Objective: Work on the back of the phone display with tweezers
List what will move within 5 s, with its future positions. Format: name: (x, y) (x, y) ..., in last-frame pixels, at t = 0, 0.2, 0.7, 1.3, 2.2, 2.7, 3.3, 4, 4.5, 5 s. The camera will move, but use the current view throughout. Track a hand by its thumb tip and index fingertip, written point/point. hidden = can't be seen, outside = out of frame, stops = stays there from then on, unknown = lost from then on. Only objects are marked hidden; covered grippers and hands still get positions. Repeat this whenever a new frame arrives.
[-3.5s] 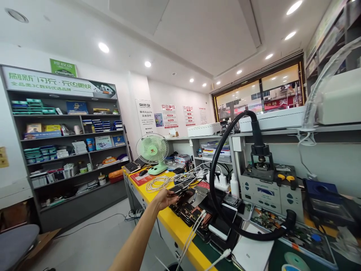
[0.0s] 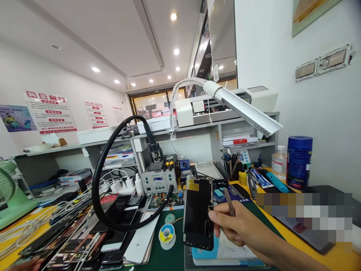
phone display with yellow sticker: (199, 213) (200, 212) (200, 210) (198, 206) (213, 196) (213, 200) (197, 189) (204, 194) stops
metal tweezers: (231, 207) (232, 206) (232, 205) (223, 200) (242, 187) (240, 187) (245, 190) (239, 212) (235, 208) (232, 201)
right hand: (208, 210)/(221, 235) (209, 209)/(221, 233) (211, 208)/(222, 230) (208, 202)/(203, 209) (219, 189)/(223, 199) (220, 192)/(222, 200) (221, 193)/(218, 192) (215, 208)/(216, 195) (212, 206)/(218, 205) (215, 206)/(216, 202)

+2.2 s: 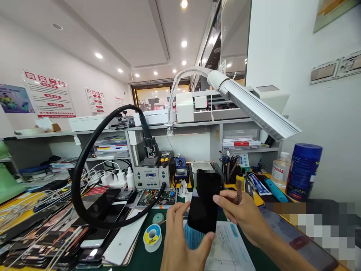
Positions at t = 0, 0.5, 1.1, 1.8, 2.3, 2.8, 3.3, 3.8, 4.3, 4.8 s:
phone display with yellow sticker: (205, 202) (206, 206) (189, 193) (196, 198) (198, 201) (196, 200) stops
metal tweezers: (239, 196) (236, 195) (242, 199) (233, 223) (229, 217) (226, 210) (228, 207) (229, 208) (221, 230) (225, 230)
left hand: (205, 228)/(191, 205) (202, 209)/(193, 197) (182, 188)/(200, 191) (187, 194)/(198, 194) (201, 206)/(204, 201) (205, 202)/(204, 201) (205, 208)/(203, 202) (202, 205)/(202, 200) (200, 199)/(201, 196) (199, 198)/(200, 198)
right hand: (213, 195)/(216, 206) (213, 197)/(216, 207) (215, 200)/(211, 197) (207, 216)/(209, 201) (203, 213)/(211, 211) (206, 214)/(208, 208) (206, 205)/(210, 209) (208, 208)/(207, 212) (208, 216)/(204, 211) (208, 216)/(208, 217)

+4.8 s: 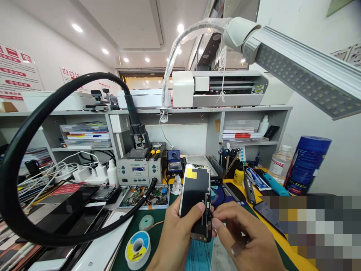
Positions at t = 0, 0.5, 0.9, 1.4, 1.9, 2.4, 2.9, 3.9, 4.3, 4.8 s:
phone display with yellow sticker: (196, 202) (197, 202) (197, 202) (199, 202) (202, 204) (205, 206) (204, 205) (196, 203) (197, 204) (199, 205)
metal tweezers: (240, 242) (240, 216) (241, 215) (238, 214) (238, 214) (244, 219) (245, 214) (264, 223) (255, 232) (257, 235)
left hand: (204, 199)/(203, 198) (212, 210)/(208, 202) (210, 207)/(206, 201) (212, 210)/(209, 204) (197, 198)/(211, 201) (189, 202)/(196, 197) (192, 201)/(210, 205) (183, 193)/(211, 198) (185, 196)/(212, 202) (187, 198)/(215, 206)
right hand: (214, 223)/(215, 224) (218, 209)/(221, 225) (220, 210)/(223, 230) (223, 210)/(221, 228) (213, 208)/(215, 223) (214, 212)/(215, 221) (214, 208)/(215, 218) (230, 218)/(230, 208) (229, 224)/(227, 220) (230, 224)/(225, 227)

